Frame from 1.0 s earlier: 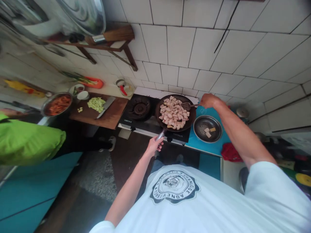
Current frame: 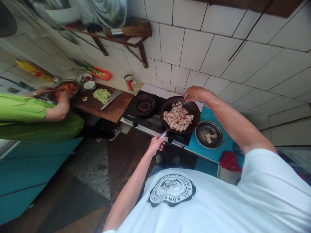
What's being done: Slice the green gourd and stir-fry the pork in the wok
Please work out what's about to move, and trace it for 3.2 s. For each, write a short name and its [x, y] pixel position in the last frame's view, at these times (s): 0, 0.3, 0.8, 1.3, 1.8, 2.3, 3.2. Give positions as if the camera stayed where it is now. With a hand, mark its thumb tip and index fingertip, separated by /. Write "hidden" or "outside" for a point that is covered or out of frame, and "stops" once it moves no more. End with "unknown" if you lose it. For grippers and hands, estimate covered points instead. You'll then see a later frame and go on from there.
slotted metal spatula: [184, 102] [197, 119] [187, 128] [200, 124] [198, 124] [200, 119] [174, 124]
right hand: [184, 100]/[186, 98] [206, 120]/[203, 117] [189, 132]/[190, 128] [211, 126]/[209, 122] [206, 126]/[205, 122] [208, 123]/[207, 119] [176, 128]/[178, 126]

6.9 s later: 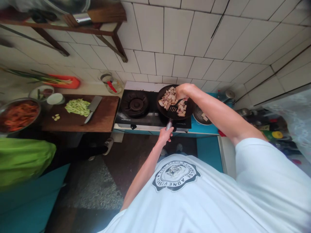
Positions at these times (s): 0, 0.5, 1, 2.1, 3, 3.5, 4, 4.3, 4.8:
slotted metal spatula: [177, 104] [181, 106] [190, 108] hidden [186, 105] [191, 104] [191, 103] [190, 104] [188, 104]
right hand: [173, 97]/[179, 96] [175, 104]/[179, 100] [193, 105]/[194, 103] unknown

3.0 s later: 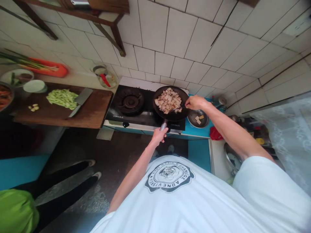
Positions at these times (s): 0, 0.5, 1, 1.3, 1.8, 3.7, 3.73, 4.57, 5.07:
slotted metal spatula: [182, 107] [187, 107] [187, 106] [186, 106] [184, 106] [191, 95] [191, 95] [194, 86] [190, 95]
right hand: [189, 107]/[188, 107] [191, 106]/[190, 105] [192, 106]/[191, 105] [193, 106]/[191, 105] [191, 106]/[189, 106] [195, 94]/[193, 94] [196, 94]/[193, 94] [200, 84]/[201, 83] [197, 93]/[196, 94]

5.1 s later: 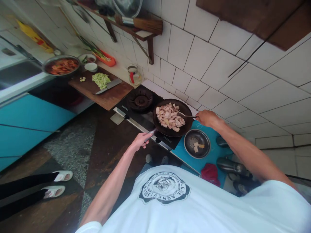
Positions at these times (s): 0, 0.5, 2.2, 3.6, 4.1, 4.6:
slotted metal spatula: [190, 116] [182, 106] [189, 133] [187, 127] [195, 114] [190, 119]
right hand: [197, 118]/[197, 118] [187, 105]/[189, 104] [203, 137]/[200, 133] [195, 129]/[195, 127] [199, 112]/[203, 114] unknown

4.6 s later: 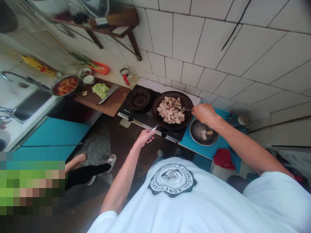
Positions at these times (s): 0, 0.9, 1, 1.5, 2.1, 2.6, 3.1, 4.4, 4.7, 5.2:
black wok with metal handle: [173, 111] [168, 110] [168, 111] [170, 111] [172, 110] [173, 110] [172, 110] [166, 110] [168, 110] [170, 110]
slotted metal spatula: [189, 108] [179, 121] [180, 121] [195, 102] [191, 108] [172, 93] [188, 108] [186, 117] [191, 118] [181, 119]

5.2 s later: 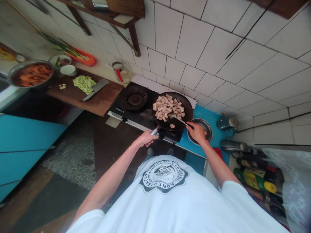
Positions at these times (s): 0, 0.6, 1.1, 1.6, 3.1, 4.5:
slotted metal spatula: [183, 121] [192, 109] [187, 117] [183, 104] [179, 121] [189, 109]
right hand: [188, 126]/[187, 123] [198, 108]/[202, 112] [198, 122]/[199, 120] [187, 106]/[186, 105] [179, 121]/[180, 118] [197, 114]/[195, 111]

